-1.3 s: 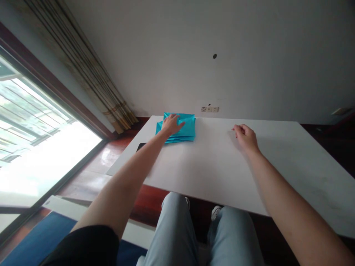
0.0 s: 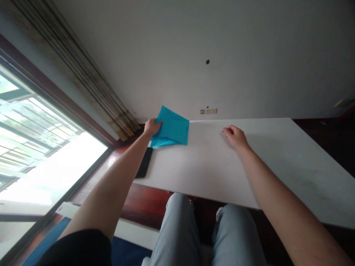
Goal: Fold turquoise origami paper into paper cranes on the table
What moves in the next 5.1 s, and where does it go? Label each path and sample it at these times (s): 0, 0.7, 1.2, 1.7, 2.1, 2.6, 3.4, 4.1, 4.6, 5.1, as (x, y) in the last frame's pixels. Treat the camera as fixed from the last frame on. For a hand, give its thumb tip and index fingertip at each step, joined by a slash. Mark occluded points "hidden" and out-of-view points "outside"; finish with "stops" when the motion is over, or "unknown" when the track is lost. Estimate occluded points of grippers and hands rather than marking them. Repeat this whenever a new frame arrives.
turquoise origami paper sheet: (172, 126) (165, 128) (185, 111) (219, 131) (224, 129) (222, 143) (222, 145) (220, 143) (216, 148) (221, 134)
left hand: (162, 122)/(160, 123) (155, 123)/(154, 124) (170, 108)/(170, 116) (205, 126)/(206, 131) (207, 126)/(207, 126) (209, 136)/(208, 132) (220, 148)/(225, 143) (220, 152)/(213, 139) (213, 145)/(209, 139) (213, 132)/(214, 128)
right hand: (223, 129)/(224, 132) (222, 130)/(224, 133) (230, 123)/(225, 129) (232, 133)/(231, 131) (237, 131)/(239, 127) (238, 130)/(234, 133) (247, 120)/(246, 122) (223, 147)/(226, 132) (223, 147)/(229, 126) (225, 136)/(230, 116)

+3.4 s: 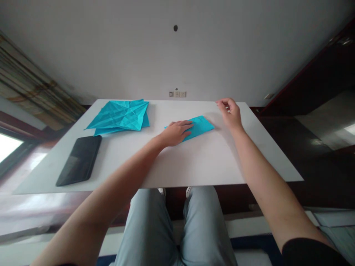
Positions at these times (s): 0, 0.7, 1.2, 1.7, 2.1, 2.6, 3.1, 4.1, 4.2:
turquoise origami paper sheet: (192, 128) (190, 126) (187, 132) (191, 115) (195, 116) (189, 121) (191, 130) stops
left hand: (191, 131)/(195, 126) (191, 136)/(184, 122) (183, 128)/(179, 123) (184, 113)/(184, 109) (185, 114)/(184, 110) (181, 111)/(178, 104) (189, 136)/(189, 123) (188, 129)/(189, 125) (189, 126)/(187, 124)
right hand: (217, 101)/(215, 104) (193, 131)/(196, 115) (194, 130)/(199, 108) (196, 118)/(201, 96) (197, 114)/(197, 107) (196, 114)/(201, 116) (193, 129)/(188, 124) (194, 133)/(190, 120) (192, 133)/(190, 122)

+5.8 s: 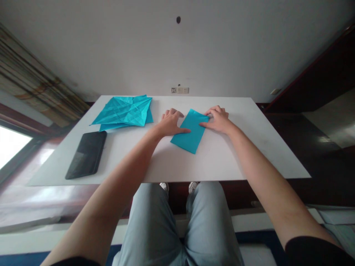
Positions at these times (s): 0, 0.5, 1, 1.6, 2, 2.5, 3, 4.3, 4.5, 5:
turquoise origami paper sheet: (190, 131) (191, 127) (187, 105) (189, 117) (186, 116) (188, 121) (192, 113) (193, 124) (193, 124) (192, 120)
left hand: (189, 132)/(185, 118) (187, 128)/(184, 118) (176, 113)/(184, 112) (188, 124)/(191, 117) (186, 122)/(174, 110) (188, 126)/(175, 120) (184, 116)/(178, 105) (190, 128)/(187, 126) (188, 131)/(185, 124) (187, 129)/(181, 124)
right hand: (199, 125)/(204, 117) (201, 118)/(204, 109) (202, 119)/(203, 120) (199, 122)/(197, 112) (197, 127)/(193, 121) (194, 131)/(194, 126) (194, 125)/(198, 116) (195, 129)/(196, 125) (198, 133)/(197, 123) (197, 130)/(198, 120)

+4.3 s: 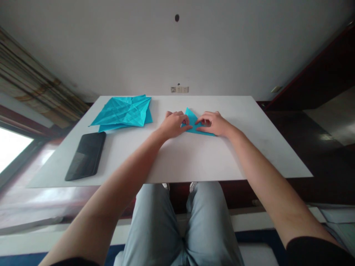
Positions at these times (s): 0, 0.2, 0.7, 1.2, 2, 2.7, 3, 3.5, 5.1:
turquoise origami paper sheet: (192, 123) (193, 123) (192, 119) (193, 108) (194, 109) (195, 110) (195, 109) (195, 114) (198, 123)
left hand: (190, 127)/(187, 125) (188, 131)/(185, 123) (187, 129)/(180, 123) (187, 118)/(183, 113) (191, 121)/(189, 116) (190, 122)/(187, 118) (190, 121)/(187, 118) (185, 118)/(188, 113) (188, 128)/(190, 119)
right hand: (195, 128)/(196, 124) (198, 132)/(197, 123) (197, 129)/(198, 119) (199, 122)/(201, 108) (201, 115)/(203, 107) (201, 115)/(203, 108) (199, 118)/(204, 116) (201, 119)/(200, 119) unknown

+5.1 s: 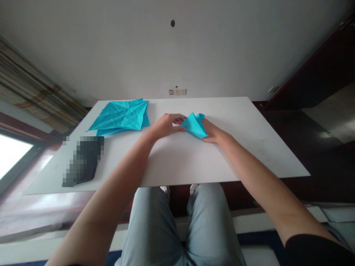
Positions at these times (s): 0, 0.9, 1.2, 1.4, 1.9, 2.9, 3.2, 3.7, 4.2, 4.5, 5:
turquoise origami paper sheet: (195, 125) (194, 119) (199, 122) (198, 125) (197, 120) (194, 110) (192, 109) (190, 114) (192, 110) stops
left hand: (186, 130)/(187, 121) (184, 127)/(185, 120) (186, 130)/(186, 123) (188, 133)/(187, 120) (189, 126)/(183, 124) (186, 116)/(182, 114) (187, 116)/(180, 114) (184, 107)/(178, 112) (182, 106)/(177, 111) (179, 104)/(174, 109) (183, 111)/(178, 104)

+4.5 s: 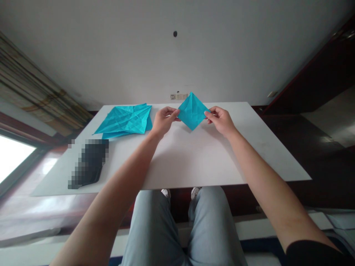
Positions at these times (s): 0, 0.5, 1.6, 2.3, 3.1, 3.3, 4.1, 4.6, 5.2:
turquoise origami paper sheet: (192, 112) (194, 113) (196, 117) (194, 113) (193, 133) (196, 131) (193, 128) stops
left hand: (182, 109)/(177, 113) (185, 115)/(180, 109) (189, 117)/(187, 115) (185, 110)/(180, 113) (187, 131)/(185, 122) (195, 142)/(193, 133) (190, 136)/(194, 133) (191, 134)/(188, 134) (188, 135)/(189, 131)
right hand: (203, 112)/(207, 115) (204, 111)/(206, 108) (200, 117)/(202, 118) (202, 114)/(203, 113) (197, 129)/(202, 128) (197, 127)/(200, 122) (197, 137)/(198, 134) (194, 128)/(200, 130) (194, 132)/(196, 131)

